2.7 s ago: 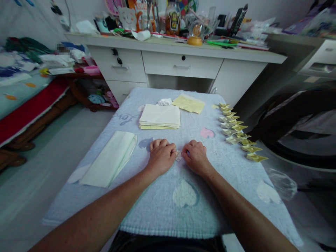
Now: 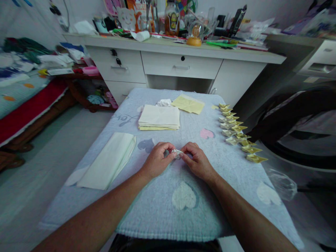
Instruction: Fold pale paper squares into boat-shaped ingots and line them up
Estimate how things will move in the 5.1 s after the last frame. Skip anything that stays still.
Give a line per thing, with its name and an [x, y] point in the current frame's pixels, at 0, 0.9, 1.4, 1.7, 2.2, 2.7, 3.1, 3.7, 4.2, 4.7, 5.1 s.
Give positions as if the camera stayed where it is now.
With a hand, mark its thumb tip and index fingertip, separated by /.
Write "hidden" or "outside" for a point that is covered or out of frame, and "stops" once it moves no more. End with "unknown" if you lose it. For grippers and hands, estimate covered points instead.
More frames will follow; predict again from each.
left hand: [175, 153]/[175, 152] [175, 153]/[176, 153] [176, 153]/[177, 155] [176, 153]/[176, 154] [177, 153]/[176, 153] [177, 153]/[177, 154] [177, 154]/[177, 154] [177, 154]/[178, 155] [178, 156]/[174, 155] [177, 157]/[173, 159] [178, 160]/[175, 157]

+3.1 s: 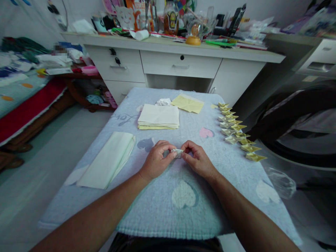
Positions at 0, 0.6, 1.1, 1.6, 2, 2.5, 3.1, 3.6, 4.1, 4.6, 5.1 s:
left hand: [176, 153]/[177, 153] [176, 153]/[177, 154] [177, 155]/[173, 154] [177, 155]/[173, 158] [178, 159]/[175, 156] [177, 156]/[173, 159] [178, 154]/[175, 156] [178, 156]/[178, 152] [178, 152]/[175, 150] [174, 154]/[176, 156] [171, 155]/[175, 156]

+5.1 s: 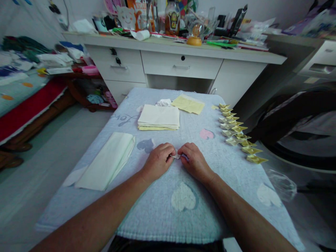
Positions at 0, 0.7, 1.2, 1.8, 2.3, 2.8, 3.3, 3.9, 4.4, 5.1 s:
left hand: [171, 156]/[175, 158] [174, 159]/[174, 161] [174, 156]/[174, 157] [173, 156]/[173, 158] [174, 156]/[173, 157] [173, 156]/[172, 157] [171, 155]/[170, 156] [172, 155]/[171, 157] [171, 154]/[171, 157] [171, 155]/[170, 153]
right hand: [184, 157]/[178, 157] [180, 157]/[178, 157] [178, 156]/[176, 156] [180, 155]/[179, 156] [179, 155]/[179, 156] [178, 154]/[178, 155] stops

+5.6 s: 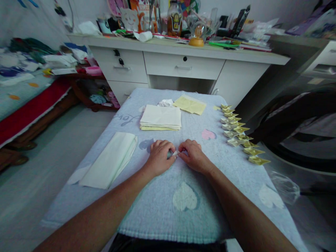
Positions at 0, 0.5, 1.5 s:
left hand: [175, 156]/[174, 153] [175, 151]/[178, 147] [176, 153]/[176, 150]

